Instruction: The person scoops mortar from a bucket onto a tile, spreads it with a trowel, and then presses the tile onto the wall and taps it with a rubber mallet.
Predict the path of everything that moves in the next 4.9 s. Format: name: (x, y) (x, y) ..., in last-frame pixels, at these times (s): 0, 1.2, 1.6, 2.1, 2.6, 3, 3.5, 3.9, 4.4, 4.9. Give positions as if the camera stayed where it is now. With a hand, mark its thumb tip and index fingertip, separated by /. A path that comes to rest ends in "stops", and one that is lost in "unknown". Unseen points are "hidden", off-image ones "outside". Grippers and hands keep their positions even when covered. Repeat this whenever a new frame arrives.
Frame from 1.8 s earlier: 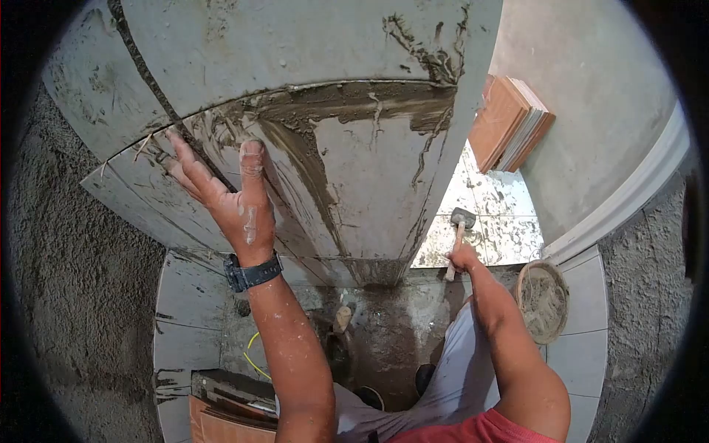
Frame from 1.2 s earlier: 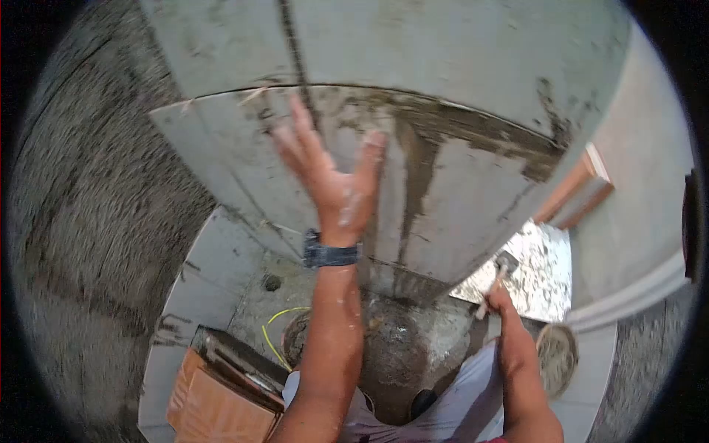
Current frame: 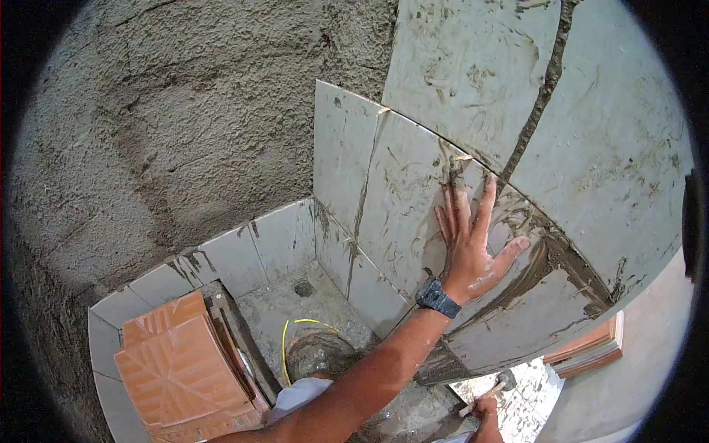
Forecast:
right hand: (474, 395)/(477, 403) (487, 393)/(491, 393) (479, 396)/(480, 400) (479, 394)/(480, 398) (479, 396)/(480, 399) (477, 396)/(479, 400) (474, 396)/(479, 398) (480, 376)/(486, 379) (493, 366)/(501, 370) (494, 368)/(504, 373)

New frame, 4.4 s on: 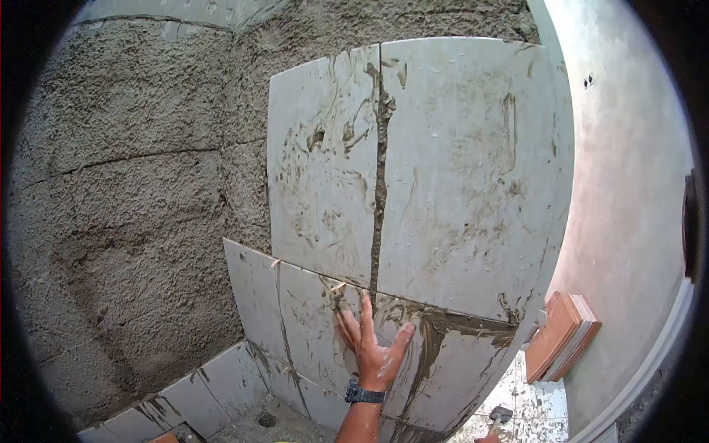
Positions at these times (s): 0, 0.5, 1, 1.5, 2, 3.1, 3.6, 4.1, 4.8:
left hand: (413, 326)/(362, 296) (413, 329)/(361, 297) (406, 332)/(365, 305) (397, 332)/(363, 306) (406, 347)/(369, 317) (394, 399)/(350, 373) outside/(340, 441) outside unknown
right hand: (475, 415)/(486, 414) (477, 416)/(492, 414) (481, 421)/(499, 415) (475, 427)/(486, 426) outside outside outside outside outside

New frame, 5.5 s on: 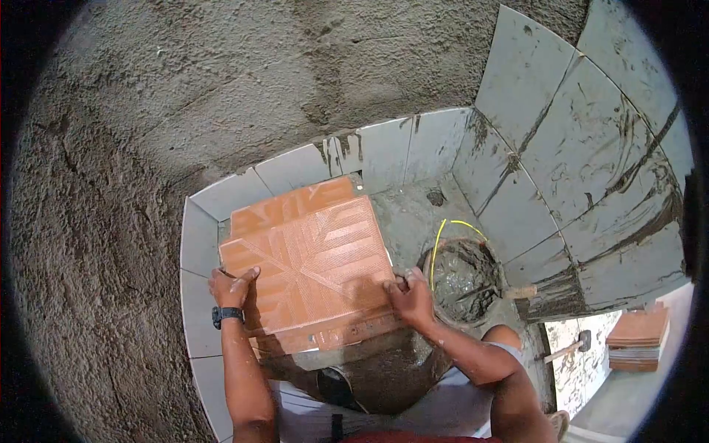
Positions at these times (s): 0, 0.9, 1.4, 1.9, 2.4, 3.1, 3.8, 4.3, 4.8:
ceramic tile with ribbed orange back: (304, 269) (329, 276) (325, 270) (336, 275) (331, 274) (333, 278) stops
metal trowel with wooden handle: (495, 292) (495, 292) (495, 292) (495, 292) (487, 294) (489, 294) (471, 296) (498, 293) (488, 275)
left hand: (257, 273)/(220, 273) (246, 275)/(236, 272) (251, 331)/(241, 297) (352, 311)/(366, 292) (355, 310)/(368, 295) (360, 308)/(369, 294) (360, 309)/(362, 293) (357, 305)/(367, 292) (365, 322)/(366, 299)
right hand: (386, 286)/(394, 276) (415, 270)/(419, 269) (421, 255)/(420, 263) (426, 261)/(415, 261) (488, 309)/(497, 299) (505, 302)/(507, 300) (482, 298)/(485, 299) (519, 301)/(522, 299) (503, 278)/(504, 275)

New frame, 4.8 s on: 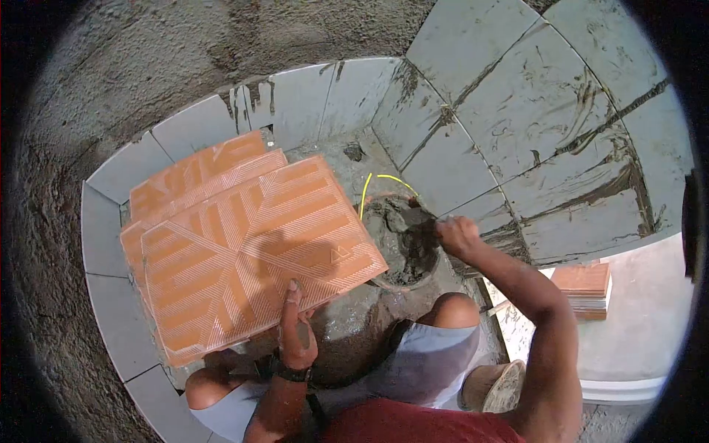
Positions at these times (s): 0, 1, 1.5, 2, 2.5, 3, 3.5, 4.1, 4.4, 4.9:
ceramic tile with ribbed orange back: (253, 259) (255, 251) (252, 251) (250, 253) (253, 256) (253, 253) (248, 255) (236, 261) (239, 256) (236, 255)
metal trowel with wooden handle: (423, 233) (389, 253) (382, 255) (387, 260) (401, 257) (419, 253) (423, 222) (289, 217) (263, 228) (223, 244)
left hand: (299, 307)/(295, 277) (295, 303)/(287, 280) (291, 297)/(297, 275) (285, 292)/(294, 272) (278, 292)/(290, 267) (274, 294)/(285, 267) (278, 295)/(289, 273) (298, 291)/(311, 279) stops
right hand: (443, 235)/(443, 232) (400, 264)/(398, 263) (397, 270)/(398, 264) (388, 275)/(406, 275) (403, 270)/(419, 283) (443, 278)/(446, 279) (468, 267)/(464, 250) (333, 265)/(329, 234) (312, 271)/(301, 244) (276, 283)/(258, 252)

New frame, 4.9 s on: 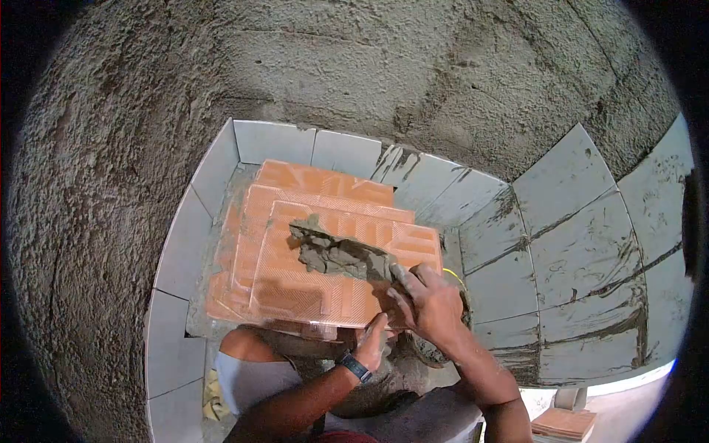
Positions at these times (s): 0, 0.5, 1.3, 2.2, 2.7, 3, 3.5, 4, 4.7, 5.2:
ceramic tile with ribbed orange back: (346, 265) (352, 271) (363, 273) (369, 270) (360, 270) (351, 270) (353, 271) (351, 270) (341, 263) (336, 267)
metal trowel with wooden handle: (360, 250) (472, 253) (450, 332) (432, 341) (459, 331) (477, 285) (429, 275) (425, 267) (360, 260) (366, 268)
left hand: (384, 313)/(390, 314) (386, 326)/(386, 312) (370, 312)/(373, 305) (380, 311)/(382, 304) (376, 312)/(375, 306) (371, 313)/(376, 310) (378, 310)/(381, 307) (376, 312)/(380, 306) (383, 310)/(390, 307) (384, 314)/(387, 309)
right hand: (396, 294)/(400, 268) (482, 315)/(485, 299) (458, 344)/(460, 341) (434, 345)/(438, 342) (470, 355)/(468, 356) (490, 336)/(494, 319) (453, 322)/(459, 301) (455, 318)/(461, 295) (378, 270)/(390, 271) (405, 281)/(419, 284)

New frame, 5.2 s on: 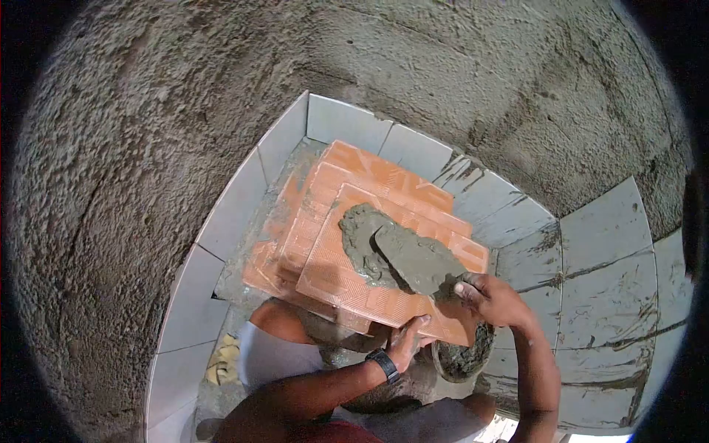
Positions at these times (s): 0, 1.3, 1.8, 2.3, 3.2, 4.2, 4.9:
ceramic tile with ribbed orange back: (391, 261) (388, 261) (390, 265) (390, 263) (396, 265) (401, 267) (406, 271)
metal trowel with wooden handle: (424, 269) (402, 264) (398, 257) (414, 255) (467, 293) (483, 286) (488, 293)
left hand: (427, 318)/(428, 313) (421, 316)/(423, 312) (425, 316)/(428, 313) (424, 316)/(426, 312) (423, 325)/(426, 319) (419, 325)/(422, 328) (415, 327)/(423, 325)
right hand: (460, 290)/(469, 296) (425, 289)/(435, 281) (436, 273)/(446, 293) (440, 268)/(444, 273) (495, 310)/(500, 320) (502, 312)/(506, 319) (502, 314)/(507, 317)

